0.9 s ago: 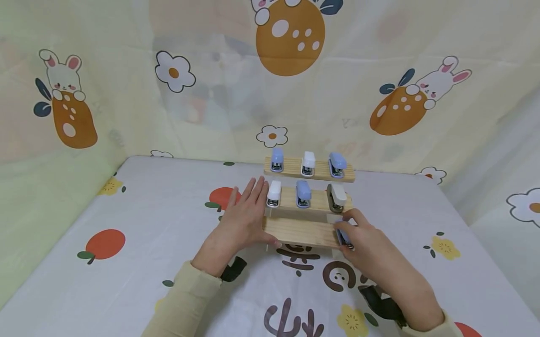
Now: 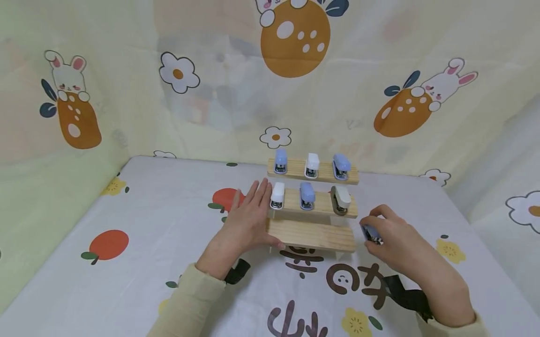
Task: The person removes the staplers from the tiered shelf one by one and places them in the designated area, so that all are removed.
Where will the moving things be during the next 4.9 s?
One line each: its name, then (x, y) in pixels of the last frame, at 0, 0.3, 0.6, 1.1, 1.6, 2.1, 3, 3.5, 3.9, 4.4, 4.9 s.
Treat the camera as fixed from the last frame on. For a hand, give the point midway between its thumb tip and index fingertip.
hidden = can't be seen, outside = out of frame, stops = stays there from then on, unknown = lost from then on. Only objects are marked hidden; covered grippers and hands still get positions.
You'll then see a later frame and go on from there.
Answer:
small blue stapler: (372, 233) (372, 223) (368, 217) (364, 213) (355, 222) stops
right hand: (367, 233) (368, 224) (364, 216) (363, 211) (354, 216) (354, 218) (367, 193) (345, 198) (338, 203) (345, 204) (352, 206)

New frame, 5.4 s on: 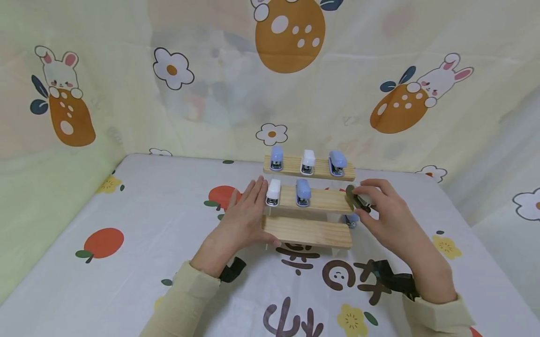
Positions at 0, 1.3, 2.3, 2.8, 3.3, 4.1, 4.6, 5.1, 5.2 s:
gray and cream stapler: (358, 199) (374, 203) (374, 215) (372, 216) (370, 218) hidden hidden (371, 216) (371, 216)
right hand: (361, 202) (373, 205) (373, 214) (372, 215) (371, 217) (357, 193) (335, 192) (313, 196) (309, 196)

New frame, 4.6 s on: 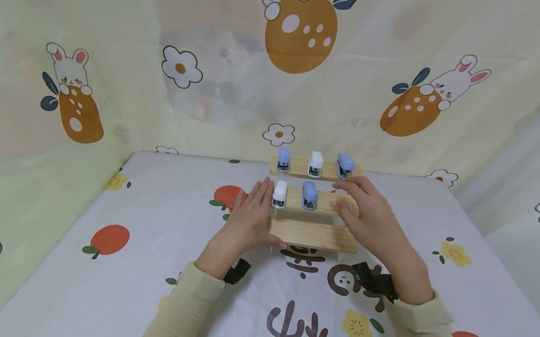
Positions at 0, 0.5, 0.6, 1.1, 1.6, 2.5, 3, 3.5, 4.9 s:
blue stapler: (310, 195) (310, 195) (309, 194) (313, 196) (317, 199) (342, 200) (368, 199) (395, 200) (406, 221)
right hand: (343, 195) (320, 199) (316, 199) (318, 199) (321, 200) (341, 199) (367, 198) (392, 199) (407, 217)

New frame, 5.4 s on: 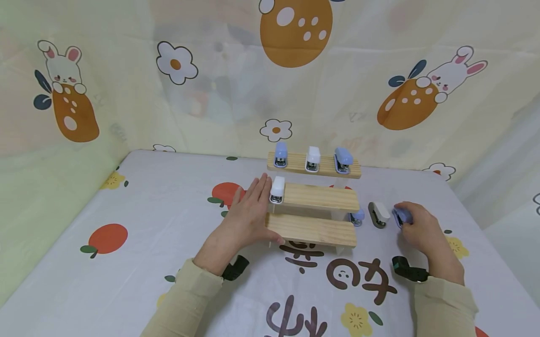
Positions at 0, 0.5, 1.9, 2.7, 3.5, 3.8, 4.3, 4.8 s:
small white stapler: (278, 189) (278, 189) (278, 189) (286, 192) (295, 191) (306, 193) (326, 195) (342, 198)
right hand: (405, 213) (400, 199) (313, 185) (287, 195) (297, 194) (307, 194) (326, 197) (341, 200)

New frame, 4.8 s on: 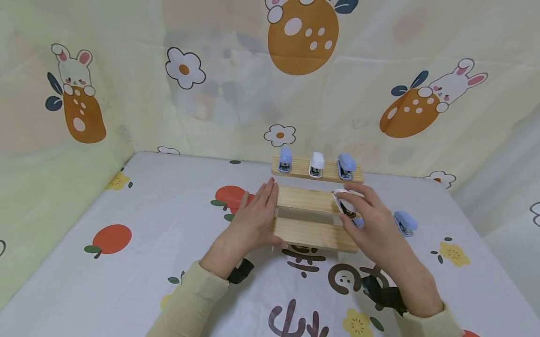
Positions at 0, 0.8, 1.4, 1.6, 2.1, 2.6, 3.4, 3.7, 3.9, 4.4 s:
small white stapler: (346, 203) (377, 215) (369, 231) (368, 235) (365, 244) (362, 250) stops
right hand: (344, 205) (373, 216) (366, 234) (365, 237) (364, 246) (367, 234) (365, 176) (353, 167) (345, 164) (342, 168)

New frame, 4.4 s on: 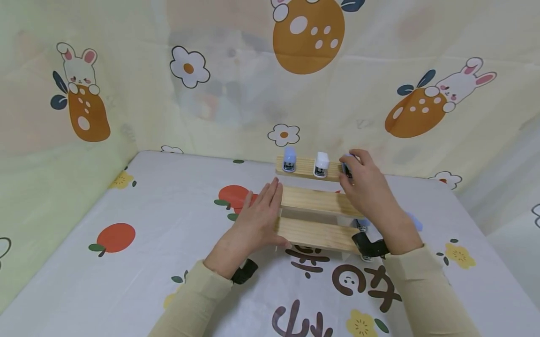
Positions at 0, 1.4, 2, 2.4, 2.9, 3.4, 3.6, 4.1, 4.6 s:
large blue stapler: (348, 166) (357, 167) (371, 179) (381, 188) (391, 202) (399, 218) (402, 224) (401, 238) (390, 249)
right hand: (347, 168) (356, 168) (369, 180) (378, 190) (388, 202) (392, 216) (394, 222) (396, 236) (392, 244)

